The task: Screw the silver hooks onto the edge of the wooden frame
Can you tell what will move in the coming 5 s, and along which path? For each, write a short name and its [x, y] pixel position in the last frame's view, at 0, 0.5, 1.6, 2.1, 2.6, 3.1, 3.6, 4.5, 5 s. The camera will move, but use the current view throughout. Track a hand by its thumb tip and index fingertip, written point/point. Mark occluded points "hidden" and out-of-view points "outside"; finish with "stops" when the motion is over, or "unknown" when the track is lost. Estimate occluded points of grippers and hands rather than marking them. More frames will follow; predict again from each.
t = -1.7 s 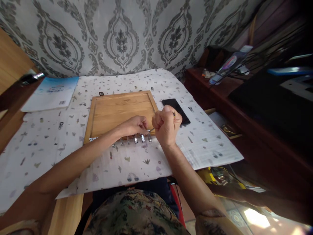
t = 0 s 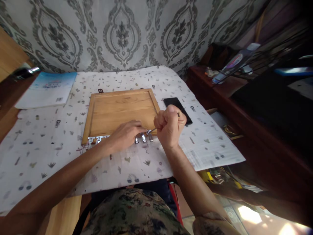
yellow and black screwdriver: [156, 129] [156, 129] [156, 128] [156, 129] [156, 129] [155, 128] [156, 126] [150, 124] [151, 118]
left hand: [136, 132]/[149, 134] [139, 130]/[145, 134] [144, 130]/[141, 137] [142, 128]/[141, 135] [136, 131]/[146, 133] [140, 134]/[143, 137] [141, 135]/[144, 137] stops
right hand: [169, 102]/[172, 123] [168, 103]/[172, 124] [171, 101]/[173, 123] [171, 102]/[172, 123] [171, 101]/[172, 123] [167, 101]/[171, 123] [174, 97]/[180, 119] [157, 94]/[165, 115] [158, 91]/[154, 109]

